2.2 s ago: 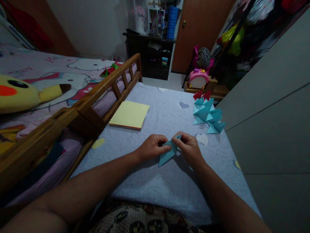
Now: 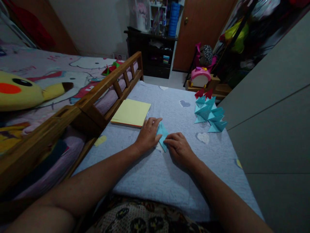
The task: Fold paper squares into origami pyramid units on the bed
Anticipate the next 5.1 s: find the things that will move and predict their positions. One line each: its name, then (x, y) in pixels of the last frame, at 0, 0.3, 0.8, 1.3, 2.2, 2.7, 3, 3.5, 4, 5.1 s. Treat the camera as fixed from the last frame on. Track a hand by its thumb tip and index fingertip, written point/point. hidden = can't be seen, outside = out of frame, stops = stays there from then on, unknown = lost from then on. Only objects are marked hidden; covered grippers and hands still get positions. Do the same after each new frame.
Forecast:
left hand: (160, 133)/(163, 120) (161, 138)/(163, 141) (157, 141)/(161, 142) (157, 142)/(162, 140) (159, 137)/(160, 137) (159, 134)/(159, 135) stops
right hand: (168, 144)/(161, 143) (167, 145)/(160, 142) (170, 143)/(164, 139) (169, 145)/(166, 140) (168, 137)/(165, 139) (171, 142)/(164, 139) (171, 142)/(162, 137) (168, 142)/(162, 137) (165, 144)/(160, 136) (164, 145)/(162, 135)

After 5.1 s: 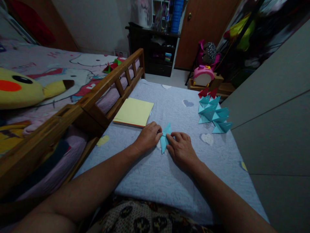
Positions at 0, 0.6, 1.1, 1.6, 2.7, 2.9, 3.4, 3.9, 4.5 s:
light blue folded origami paper: (165, 138) (166, 138) (167, 136) (166, 138) (166, 135) (167, 134) (170, 133) (169, 136) (170, 140)
left hand: (161, 134)/(161, 134) (161, 133)/(162, 134) (163, 143)/(164, 141) (158, 143)/(161, 143) (165, 143)/(164, 137) (162, 144)/(166, 137) (167, 138)/(167, 125) (168, 137)/(170, 128) (167, 143)/(171, 129)
right hand: (168, 145)/(165, 136) (168, 147)/(165, 138) (168, 147)/(166, 138) (172, 147)/(169, 140) (177, 145)/(171, 136) (178, 144)/(171, 138) (178, 144)/(173, 137) (173, 146)/(169, 141) (175, 142)/(171, 144)

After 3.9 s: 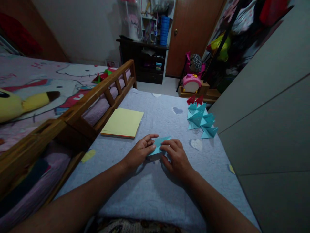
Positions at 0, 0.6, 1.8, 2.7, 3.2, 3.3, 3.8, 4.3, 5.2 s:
light blue folded origami paper: (158, 145) (159, 149) (157, 157) (157, 156) (157, 156) (157, 156) (157, 156) (156, 156) (157, 153)
left hand: (158, 146)/(159, 137) (157, 152)/(160, 138) (152, 154)/(157, 155) (152, 156)/(154, 159) stops
right hand: (163, 155)/(158, 150) (165, 152)/(161, 153) (161, 159)/(157, 160) (161, 160)/(158, 161) (162, 161)/(157, 161) (161, 161)/(158, 160) (162, 161)/(157, 161) (161, 161)/(156, 159) (160, 159)/(157, 159)

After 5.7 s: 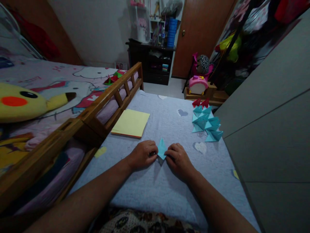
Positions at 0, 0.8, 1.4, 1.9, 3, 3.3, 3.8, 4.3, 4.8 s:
light blue folded origami paper: (162, 150) (163, 147) (162, 146) (163, 144) (161, 147) (161, 147) (162, 148) (162, 148) (163, 152)
left hand: (156, 155)/(156, 157) (158, 148)/(156, 151) (158, 149)/(156, 151) (163, 155)/(164, 155) (153, 159)/(156, 159) (153, 159)/(155, 159) (152, 160)/(156, 158) (156, 153)/(158, 152) (154, 155)/(158, 156)
right hand: (166, 156)/(163, 157) (166, 149)/(167, 153) (166, 148)/(168, 152) (167, 148)/(168, 152) (164, 162)/(160, 158) (165, 163)/(162, 159) (171, 160)/(168, 160) (169, 155)/(166, 152) (170, 156)/(167, 157)

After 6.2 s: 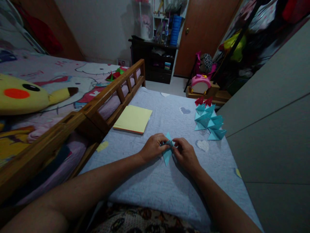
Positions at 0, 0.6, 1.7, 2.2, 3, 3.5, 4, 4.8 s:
right hand: (174, 147)/(171, 144) (175, 146)/(174, 149) stops

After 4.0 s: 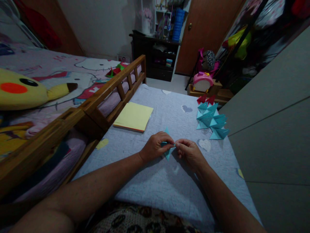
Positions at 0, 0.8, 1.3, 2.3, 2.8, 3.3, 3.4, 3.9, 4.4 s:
light blue folded origami paper: (169, 146) (168, 147) (167, 146) (167, 152) stops

